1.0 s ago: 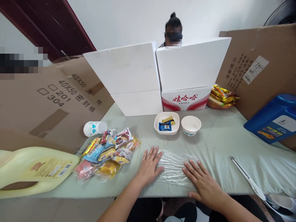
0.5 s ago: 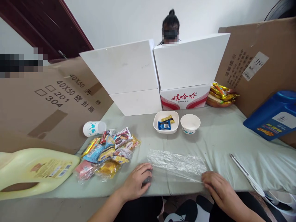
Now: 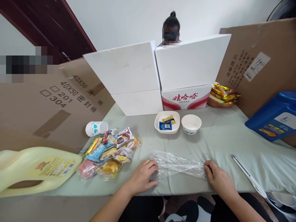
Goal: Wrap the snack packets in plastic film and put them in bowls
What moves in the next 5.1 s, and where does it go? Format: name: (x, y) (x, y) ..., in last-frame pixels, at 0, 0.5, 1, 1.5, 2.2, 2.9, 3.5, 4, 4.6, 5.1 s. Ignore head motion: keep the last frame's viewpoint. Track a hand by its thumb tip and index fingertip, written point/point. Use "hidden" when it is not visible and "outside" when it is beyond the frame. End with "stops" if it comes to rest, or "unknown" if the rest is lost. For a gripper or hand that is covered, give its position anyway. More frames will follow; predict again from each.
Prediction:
clear plastic film sheet: (179, 166) (179, 164) (182, 159) (182, 164) (184, 182) (176, 163) (177, 163) (175, 159) (178, 163) (175, 160)
left hand: (157, 181)/(158, 173) (154, 156)/(154, 152) (174, 173)/(177, 167) (169, 162)/(168, 156) (178, 168)/(179, 154) (172, 176)/(168, 155) (172, 166)/(175, 164) (173, 164)/(176, 158) (173, 169)/(176, 153) (170, 162)/(173, 152)
right hand: (206, 165)/(205, 168) (204, 165)/(204, 166) (185, 173)/(182, 159) (202, 189)/(199, 170) (194, 217)/outside (172, 150)/(170, 152) (170, 150)/(169, 146) (179, 180)/(175, 169) (181, 170)/(179, 173) (177, 153)/(178, 156)

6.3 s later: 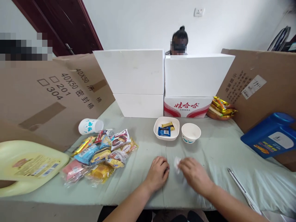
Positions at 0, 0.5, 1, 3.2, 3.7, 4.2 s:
clear plastic film sheet: (178, 163) (185, 147) (190, 134) stops
white and metal tongs: (243, 191) (243, 191) (243, 191) (227, 167) (230, 172) (227, 167)
right hand: (183, 168)/(178, 167) (182, 135)/(183, 131) (220, 146)/(220, 146) (217, 165)/(216, 160) stops

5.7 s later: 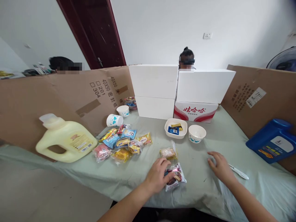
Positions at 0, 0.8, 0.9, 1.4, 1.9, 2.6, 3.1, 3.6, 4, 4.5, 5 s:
clear plastic film sheet: (168, 152) (170, 152) (172, 153) (174, 155) (183, 163) (176, 166) (178, 166) (181, 166) (180, 164) (178, 166) (179, 164)
yellow snack packet: (168, 153) (170, 152) (172, 153) (174, 155) (182, 166) (175, 166) (178, 166) (181, 167) (180, 165) stops
chocolate pie snack packet: (175, 176) (166, 168) (151, 161) (140, 161) stops
white and metal tongs: (234, 170) (234, 170) (234, 170) (234, 170) (234, 170) (234, 170) (234, 170) (234, 170) (234, 170) (191, 167) (220, 171)
left hand: (173, 174)/(172, 164) (161, 175)/(166, 164) (148, 167)/(154, 158) (173, 163)/(174, 151) (171, 159)/(172, 162) (163, 158)/(163, 157) (168, 164)/(170, 161) (176, 170)/(181, 166) (177, 171)/(182, 165) (177, 170)/(181, 166) (175, 170)/(181, 166)
right hand: (209, 159)/(207, 154) (176, 155)/(171, 154) (178, 157)/(172, 154) (180, 159)/(175, 151) (198, 162)/(196, 158) (189, 172)/(187, 164) (196, 166)/(194, 156) (193, 171)/(190, 170) (206, 161)/(204, 154) (188, 165)/(184, 162) (212, 167)/(209, 163)

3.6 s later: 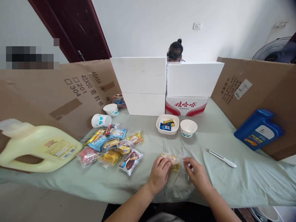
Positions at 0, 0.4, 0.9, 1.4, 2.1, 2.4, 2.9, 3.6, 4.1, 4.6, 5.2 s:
clear plastic film sheet: (172, 163) (172, 161) (169, 163) (170, 161) (171, 161) (169, 164) (169, 166) stops
yellow snack packet: (173, 163) (172, 162) (170, 164) (171, 162) (170, 161) (170, 168) (169, 169) (167, 170) (175, 168) (180, 165) (172, 124)
white and metal tongs: (221, 158) (221, 158) (182, 163) (210, 163) (213, 163) stops
left hand: (168, 167)/(173, 162) (169, 168)/(174, 161) (169, 167)/(173, 162) (167, 167)/(173, 162) (165, 164)/(164, 152) (156, 162)/(155, 156) (158, 152)/(161, 150) (160, 161)/(166, 159) (166, 162)/(168, 154) (172, 171)/(172, 156) (173, 176)/(172, 159)
right hand: (185, 166)/(182, 165) (198, 155)/(195, 148) (180, 161)/(176, 158) (203, 160)/(200, 156) (177, 165)/(180, 149) (181, 161)/(179, 158) (175, 175)/(168, 173) (169, 170)/(165, 160) (180, 176)/(177, 166) (185, 170)/(182, 160) (170, 143)/(169, 136)

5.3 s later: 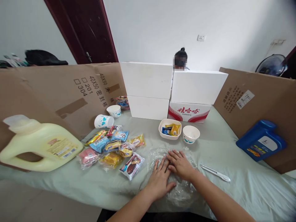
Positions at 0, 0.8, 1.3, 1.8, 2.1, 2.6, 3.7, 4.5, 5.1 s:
clear plastic film sheet: (174, 176) (181, 175) (179, 173) (177, 165) (176, 168) (172, 170) (177, 171) (178, 177) (173, 176)
left hand: (175, 185)/(175, 166) (163, 170)/(165, 160) (155, 184)/(155, 183) (158, 157)/(157, 146) (156, 159)/(156, 149) (181, 178)/(183, 170) (184, 182)/(184, 168) (166, 172)/(166, 160) (179, 191)/(181, 167)
right hand: (171, 163)/(169, 153) (196, 181)/(192, 168) (207, 200)/(202, 201) (199, 168)/(196, 163) (197, 168)/(198, 160) (196, 167)/(196, 162) (193, 164)/(188, 161) (194, 168)/(192, 166) (187, 171)/(187, 163)

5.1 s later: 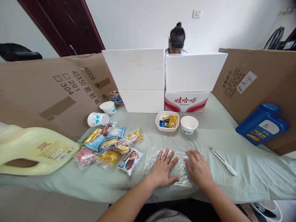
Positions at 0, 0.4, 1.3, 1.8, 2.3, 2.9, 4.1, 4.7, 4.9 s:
clear plastic film sheet: (172, 167) (171, 167) (175, 163) (174, 163) (176, 163) (190, 182) (182, 159) (180, 165) (181, 163)
left hand: (179, 180)/(180, 158) (161, 173)/(160, 155) (152, 154)/(153, 156) (154, 154)/(155, 152) (167, 165)/(166, 152) (186, 179)/(190, 170) (183, 175)/(183, 175) (180, 172)/(179, 171) (179, 170)/(179, 170)
right hand: (186, 161)/(185, 153) (186, 177)/(186, 157) (199, 163)/(197, 162) (196, 160)/(196, 157) (183, 183)/(187, 160) (210, 211)/(203, 213) (179, 152)/(180, 154) (178, 158)/(173, 152) (183, 166)/(180, 158)

